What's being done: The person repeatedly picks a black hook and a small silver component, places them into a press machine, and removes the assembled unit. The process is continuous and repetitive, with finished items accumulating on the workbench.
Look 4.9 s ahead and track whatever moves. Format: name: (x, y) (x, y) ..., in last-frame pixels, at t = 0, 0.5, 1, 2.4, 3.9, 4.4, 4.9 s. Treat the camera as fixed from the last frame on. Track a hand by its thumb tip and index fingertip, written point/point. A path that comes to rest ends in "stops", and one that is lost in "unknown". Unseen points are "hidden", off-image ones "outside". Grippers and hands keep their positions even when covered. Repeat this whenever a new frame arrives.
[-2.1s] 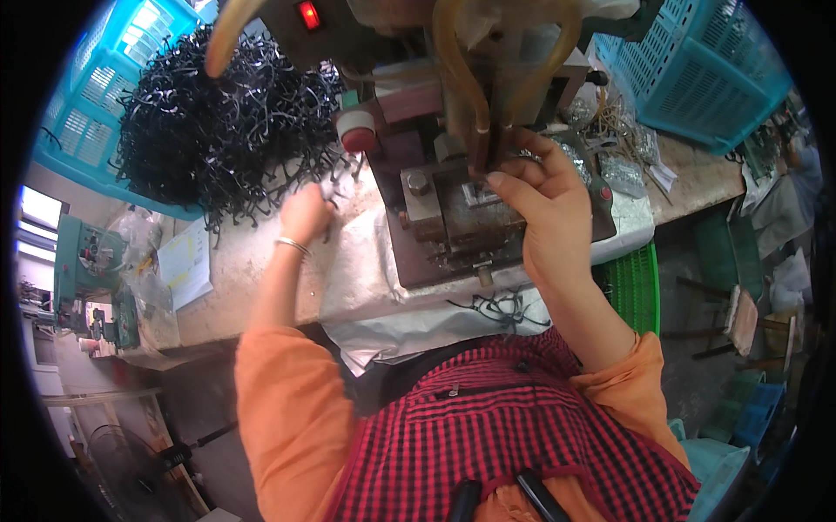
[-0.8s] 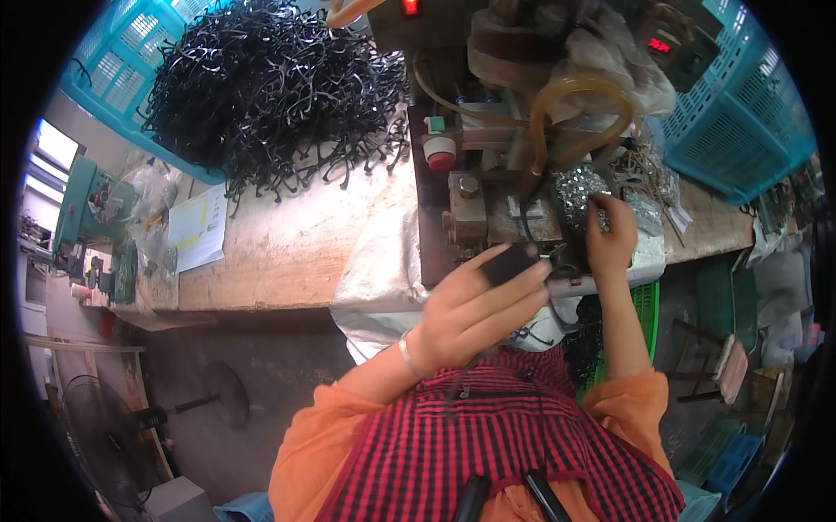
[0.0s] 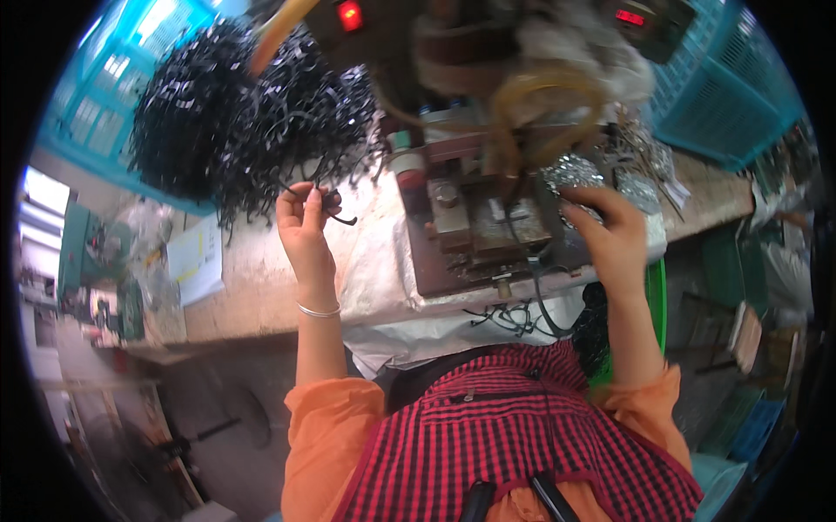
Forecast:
black plastic hook piece: (317, 204) (332, 181) (500, 239) (513, 269) hidden hidden hidden
black plastic hook piece: hidden hidden hidden (318, 191) (528, 266) stops
left hand: (313, 194)/(312, 187) (361, 178)/(340, 158) (514, 280)/(528, 276) (332, 203)/(306, 207) (430, 293)/(432, 288) (315, 199)/(329, 191) (324, 197)/(325, 198)
right hand: (566, 214)/(566, 191) (513, 196)/(525, 149) (582, 203)/(588, 195) (555, 206)/(559, 179) (567, 191)/(569, 181) (579, 199)/(580, 188) (520, 199)/(534, 160)

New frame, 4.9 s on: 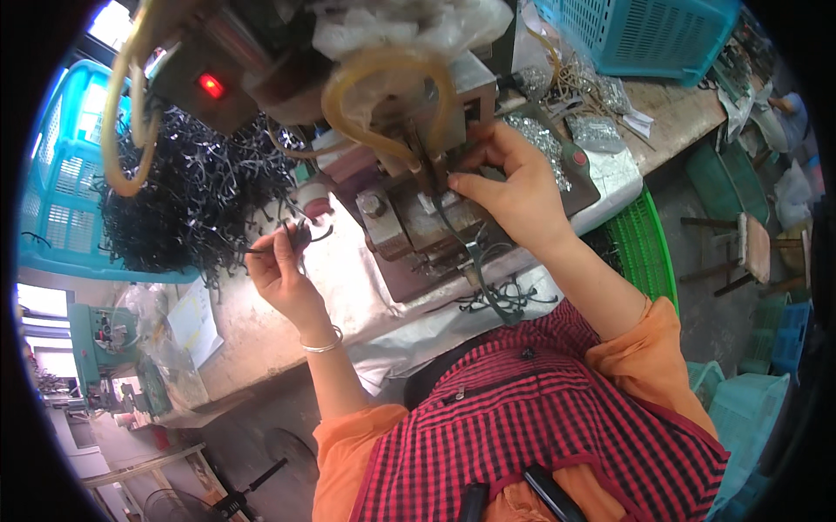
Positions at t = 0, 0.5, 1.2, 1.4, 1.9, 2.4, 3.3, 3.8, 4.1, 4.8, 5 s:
black plastic hook piece: (290, 243) (423, 262) (470, 258) (476, 249) (476, 249) (476, 249) hidden hidden hidden hidden hidden
black plastic hook piece: hidden (289, 258) (289, 258) (289, 258) (289, 258) (275, 244) (453, 241) (473, 242) (474, 221) (491, 245) (491, 245)
black plastic hook piece: hidden hidden hidden hidden hidden hidden hidden hidden hidden (290, 263) (307, 257)
left hand: (278, 237)/(279, 238) (436, 269)/(439, 261) (485, 282)/(483, 265) (291, 287)/(276, 290) (296, 250)/(284, 247) (274, 253)/(269, 248) (475, 271)/(481, 272) (480, 264)/(483, 263) (491, 270)/(494, 250) (266, 286)/(262, 284) (277, 261)/(270, 261)
right hand: (453, 184)/(456, 139) (466, 193)/(454, 153) (518, 157)/(511, 145) (531, 157)/(531, 145) (546, 182)/(545, 170) (445, 183)/(450, 136) (530, 164)/(537, 157) (543, 148)/(545, 143) (548, 150)/(547, 145) (516, 176)/(513, 162) (464, 170)/(468, 126)

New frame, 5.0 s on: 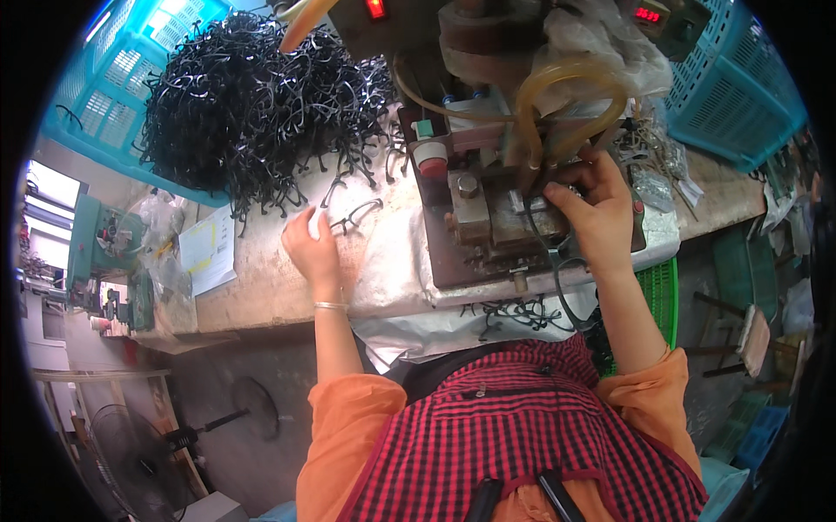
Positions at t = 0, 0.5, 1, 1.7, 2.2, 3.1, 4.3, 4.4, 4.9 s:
black plastic hook piece: (350, 219) (329, 201) (549, 257) (556, 257) (556, 257) hidden hidden hidden hidden
black plastic hook piece: hidden hidden hidden hidden (340, 204) (374, 219) (549, 255) stops
left hand: (319, 214)/(311, 211) (328, 204)/(332, 212) (549, 277)/(568, 264) (384, 200)/(375, 183) (343, 214)/(329, 215) (406, 199)/(449, 172) (365, 186)/(365, 185) (360, 138)/(342, 148) (357, 188)/(343, 209)
right hand: (550, 184)/(563, 146) (535, 206)/(557, 144) (597, 197)/(602, 189) (620, 199)/(623, 188) (612, 219)/(614, 210) (554, 218)/(561, 170) (605, 210)/(603, 199) (593, 201)/(592, 189) (567, 197)/(566, 177)

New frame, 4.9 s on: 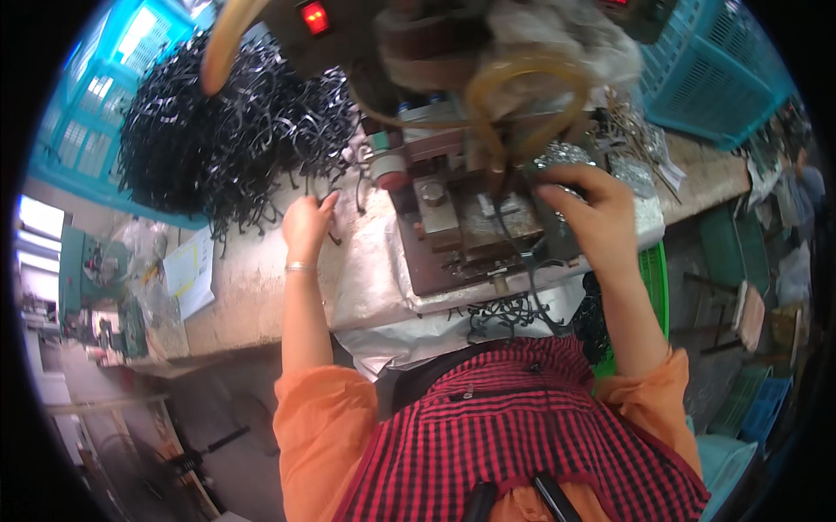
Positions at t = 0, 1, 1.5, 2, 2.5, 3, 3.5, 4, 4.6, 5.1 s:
black plastic hook piece: (327, 219) (532, 267) (531, 261) (531, 261) (531, 261) hidden hidden hidden hidden hidden
black plastic hook piece: hidden (312, 202) (312, 202) (312, 202) (318, 197) (291, 181) (527, 254) (537, 264) (533, 256) (533, 256)
left hand: (336, 196)/(324, 217) (523, 231)/(561, 245) (508, 272)/(541, 284) (302, 201)/(318, 190) (312, 190)/(310, 191) (272, 168)/(290, 174) (521, 290)/(542, 275) (526, 279)/(550, 265) (348, 192)/(347, 180) (318, 193)/(314, 190)
right hand: (546, 193)/(544, 173) (577, 191)/(583, 185) (589, 181)/(589, 171) (591, 186)/(593, 177) (524, 186)/(526, 162) (536, 208)/(543, 160) (582, 194)/(589, 191) (562, 182)/(560, 169) (580, 179)/(582, 170) (528, 180)/(539, 139)

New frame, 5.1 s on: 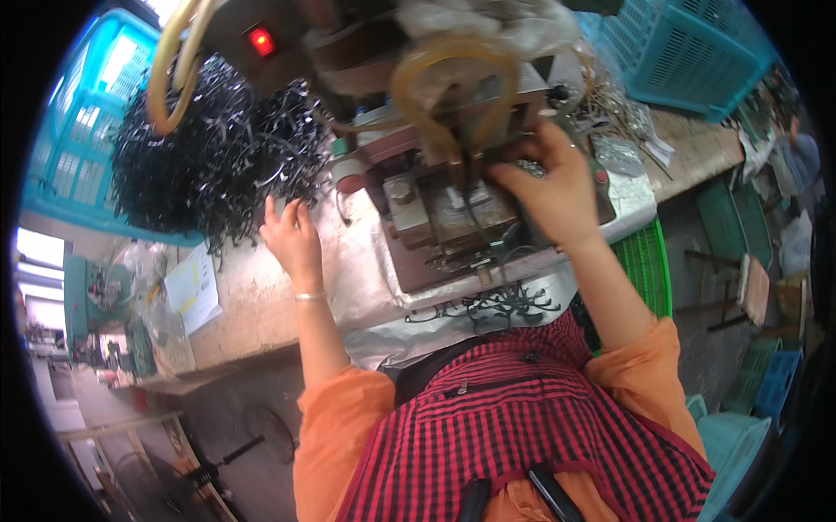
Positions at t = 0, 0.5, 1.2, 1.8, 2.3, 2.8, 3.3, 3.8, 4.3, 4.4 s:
black plastic hook piece: hidden (263, 224) (496, 255) (502, 248) (502, 248) hidden hidden hidden hidden hidden
black plastic hook piece: hidden hidden hidden hidden hidden (279, 232) (464, 243) (519, 244) stops
left hand: (301, 206)/(297, 203) (244, 216)/(258, 222) (531, 283)/(514, 263) (338, 210)/(317, 190) (287, 218)/(286, 219) (282, 235)/(266, 214) (473, 277)/(489, 269) (500, 280)/(511, 265) (303, 188)/(301, 186) (327, 181)/(319, 179)
right hand: (494, 171)/(502, 129) (479, 213)/(482, 137) (566, 165)/(565, 159) (565, 168)/(565, 156) (557, 182)/(556, 170) (470, 182)/(473, 140) (553, 182)/(556, 170) (538, 167)/(534, 156) (533, 152)/(530, 141) (523, 151)/(520, 141)

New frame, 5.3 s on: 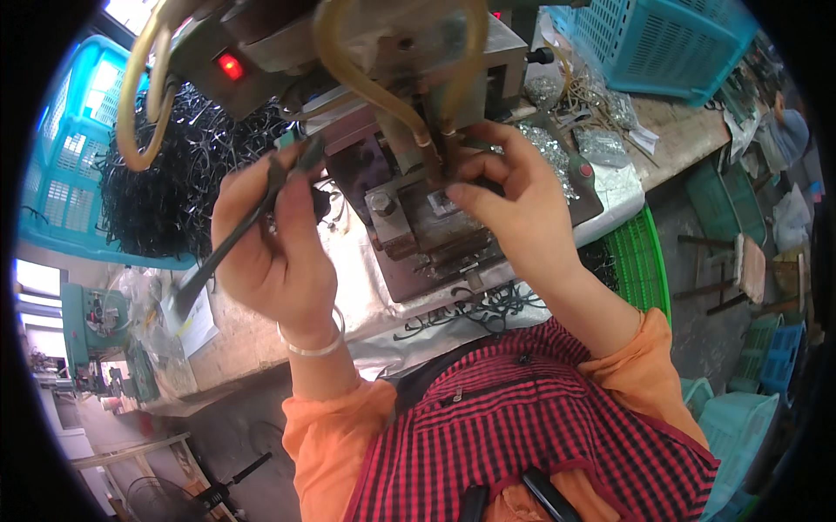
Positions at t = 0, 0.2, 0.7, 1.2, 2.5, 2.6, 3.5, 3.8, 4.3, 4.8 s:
black plastic hook piece: (255, 215) (427, 281) (498, 253) (518, 238) hidden hidden hidden hidden hidden hidden
black plastic hook piece: hidden hidden hidden hidden (276, 207) (295, 265) (489, 253) (489, 253) (489, 253) hidden
black plastic hook piece: hidden hidden hidden hidden hidden hidden hidden hidden (273, 234) (267, 198)
left hand: (287, 180)/(277, 159) (419, 267)/(443, 251) (480, 233)/(515, 240) (337, 256)/(339, 251) (249, 206)/(240, 188) (324, 243)/(327, 232) (330, 287)/(323, 281) (253, 223)/(254, 222) (267, 227)/(269, 237) (265, 189)/(245, 185)
right hand: (450, 200)/(461, 132) (526, 188)/(524, 155) (556, 164)/(559, 157) (561, 171)/(558, 159) (448, 190)/(455, 140) (473, 200)/(470, 152) (553, 168)/(553, 159) (525, 160)/(526, 148) (533, 182)/(534, 169) (451, 186)/(458, 143)

